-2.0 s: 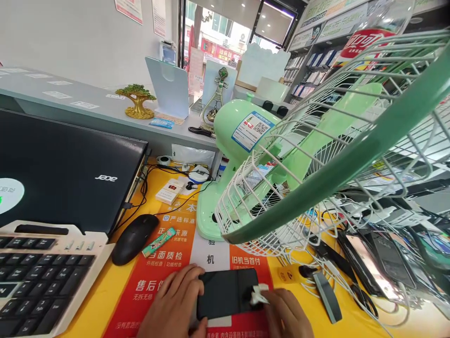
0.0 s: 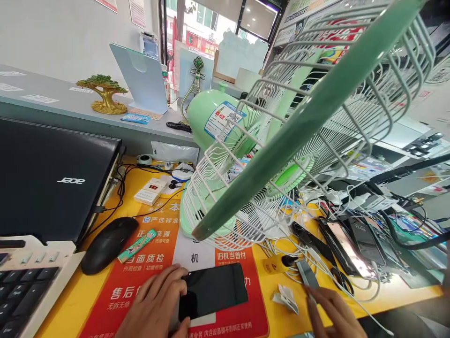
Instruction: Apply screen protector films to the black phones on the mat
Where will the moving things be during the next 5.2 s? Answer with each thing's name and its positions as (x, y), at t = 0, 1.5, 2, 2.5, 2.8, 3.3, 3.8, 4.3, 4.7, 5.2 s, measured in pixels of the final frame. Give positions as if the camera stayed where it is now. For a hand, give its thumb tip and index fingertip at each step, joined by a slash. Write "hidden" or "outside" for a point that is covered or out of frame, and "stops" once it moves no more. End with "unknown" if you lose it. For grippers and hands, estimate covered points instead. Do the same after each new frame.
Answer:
clear screen protector film: hidden hidden (205, 317) (206, 312) (203, 294) (201, 293) stops

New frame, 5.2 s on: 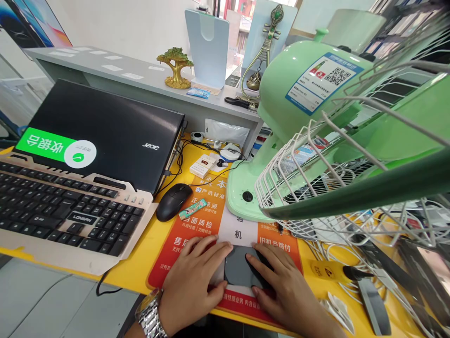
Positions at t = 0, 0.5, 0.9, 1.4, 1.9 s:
left hand: (216, 277)/(233, 247) (217, 276)/(233, 246) (217, 279)/(236, 253) (236, 279)/(244, 249) (229, 278)/(243, 249)
right hand: (260, 282)/(247, 258) (262, 283)/(247, 259) (260, 284)/(246, 258) (261, 285)/(250, 253) (275, 286)/(265, 250)

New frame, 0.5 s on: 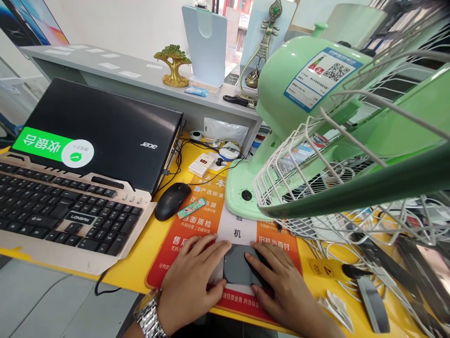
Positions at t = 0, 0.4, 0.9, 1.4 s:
left hand: (216, 275)/(232, 245) (216, 278)/(235, 252) (235, 278)/(243, 248) (228, 277)/(242, 248)
right hand: (261, 282)/(246, 257) (259, 282)/(245, 257) (260, 284)/(249, 251) (275, 284)/(264, 249)

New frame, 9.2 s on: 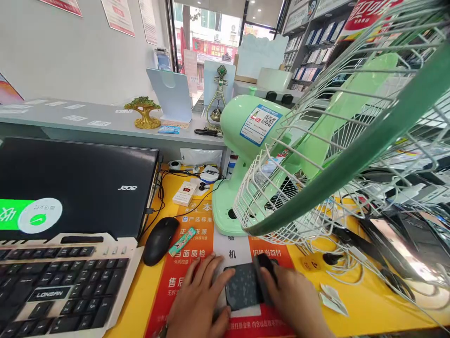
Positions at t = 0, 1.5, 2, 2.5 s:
gray and black squeegee card: (264, 278) (247, 280) (377, 306) (378, 300)
right hand: (265, 268)/(271, 285) (251, 276)/(257, 289) (373, 298)/(383, 327) (328, 304)/(324, 300)

